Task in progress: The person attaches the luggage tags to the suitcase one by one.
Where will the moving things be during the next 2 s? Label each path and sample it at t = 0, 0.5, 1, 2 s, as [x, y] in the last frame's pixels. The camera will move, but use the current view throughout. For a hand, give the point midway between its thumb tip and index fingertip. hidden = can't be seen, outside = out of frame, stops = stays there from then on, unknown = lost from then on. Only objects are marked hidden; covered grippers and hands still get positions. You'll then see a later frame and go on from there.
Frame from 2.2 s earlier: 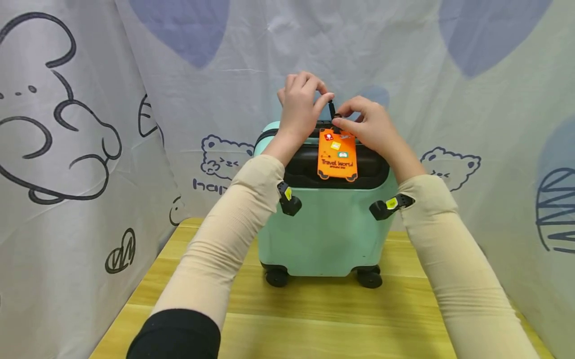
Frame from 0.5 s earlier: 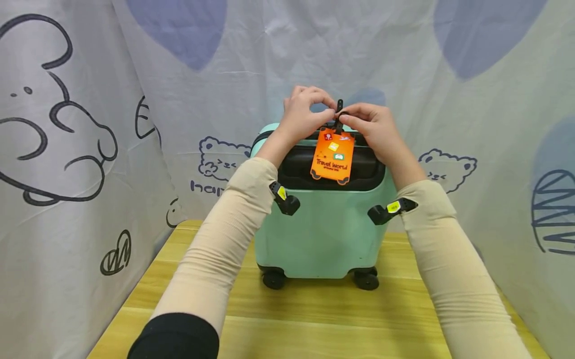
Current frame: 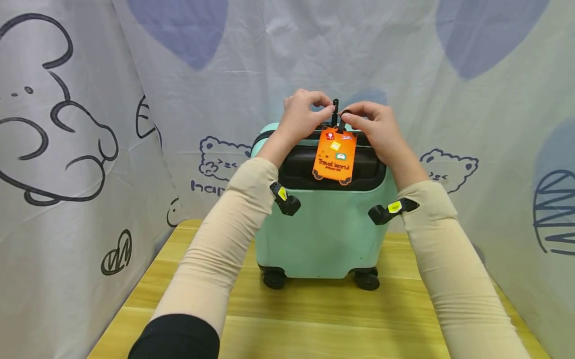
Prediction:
orange luggage tag: [335, 155] [346, 154] stops

